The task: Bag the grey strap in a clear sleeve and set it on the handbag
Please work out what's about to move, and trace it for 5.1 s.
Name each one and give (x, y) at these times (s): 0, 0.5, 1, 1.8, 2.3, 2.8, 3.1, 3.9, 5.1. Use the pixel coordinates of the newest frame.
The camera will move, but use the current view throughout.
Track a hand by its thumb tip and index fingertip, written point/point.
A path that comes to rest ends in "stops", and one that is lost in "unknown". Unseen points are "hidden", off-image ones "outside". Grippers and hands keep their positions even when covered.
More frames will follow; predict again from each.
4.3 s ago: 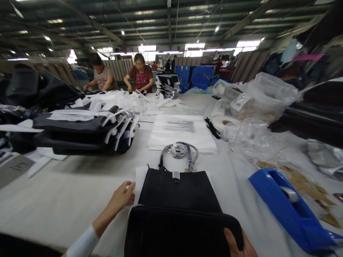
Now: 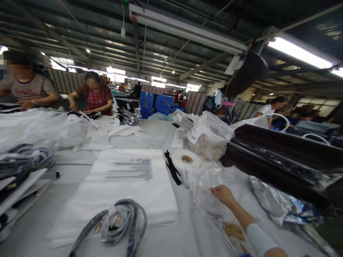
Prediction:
small clear plastic film: (206, 191) (220, 191) outside outside outside stops
right hand: (211, 189)/(215, 196) (223, 183)/(226, 189) outside outside outside outside unknown

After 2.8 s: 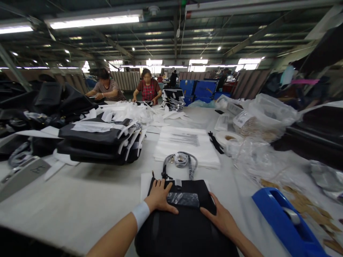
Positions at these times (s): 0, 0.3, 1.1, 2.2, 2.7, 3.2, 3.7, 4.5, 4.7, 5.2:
black handbag: (180, 218) (176, 245) (175, 235) (206, 211) (206, 211) (206, 211) hidden hidden hidden hidden
left hand: (179, 215)/(171, 182) (177, 250)/(170, 202) unknown
right hand: (203, 207)/(210, 193) (210, 239)/(217, 218) (181, 244)/(178, 218) unknown

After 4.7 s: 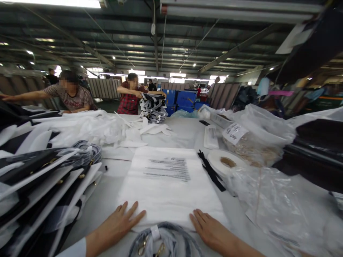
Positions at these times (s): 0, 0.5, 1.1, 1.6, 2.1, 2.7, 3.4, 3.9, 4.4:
clear printed plastic sleeve: (167, 182) (167, 182) (167, 170) (165, 167) (167, 167) (169, 171) (168, 170) (165, 171) (165, 171)
left hand: (122, 220)/(144, 210) (130, 198)/(148, 195) (141, 202)/(143, 196) (141, 189)/(138, 192) (148, 194)/(143, 194) (167, 193)/(165, 196) (170, 192)/(166, 193) (163, 196)/(169, 198) (156, 203)/(164, 204)
right hand: (204, 224)/(191, 216) (197, 205)/(187, 198) (196, 198)/(194, 201) (192, 193)/(193, 196) (192, 194)/(192, 196) (186, 199)/(185, 198) (179, 192)/(178, 196) (181, 203)/(181, 206) unknown

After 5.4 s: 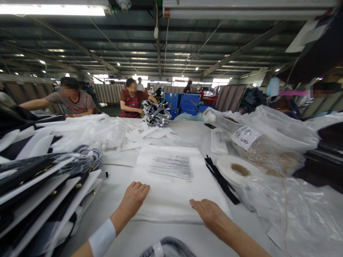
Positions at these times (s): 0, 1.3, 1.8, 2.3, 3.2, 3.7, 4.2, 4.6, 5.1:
clear printed plastic sleeve: (170, 178) (166, 178) (175, 184) (169, 183) (166, 207) (165, 225) (161, 243) (169, 226) (164, 238)
left hand: (144, 190)/(148, 191) (172, 212)/(172, 213) (128, 201)/(135, 199) (123, 188)/(122, 184) outside/(134, 251) (119, 233)/outside outside outside outside

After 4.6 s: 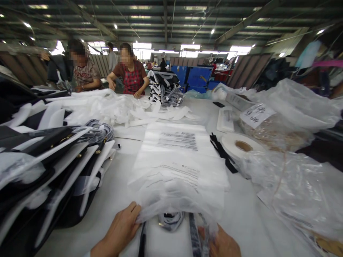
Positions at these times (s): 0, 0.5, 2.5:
clear printed plastic sleeve: (177, 186) (173, 192) (172, 255)
left hand: (134, 219)/(140, 216) (118, 216)/(121, 215) outside
right hand: (205, 227)/(203, 229) (221, 230)/(216, 226) outside

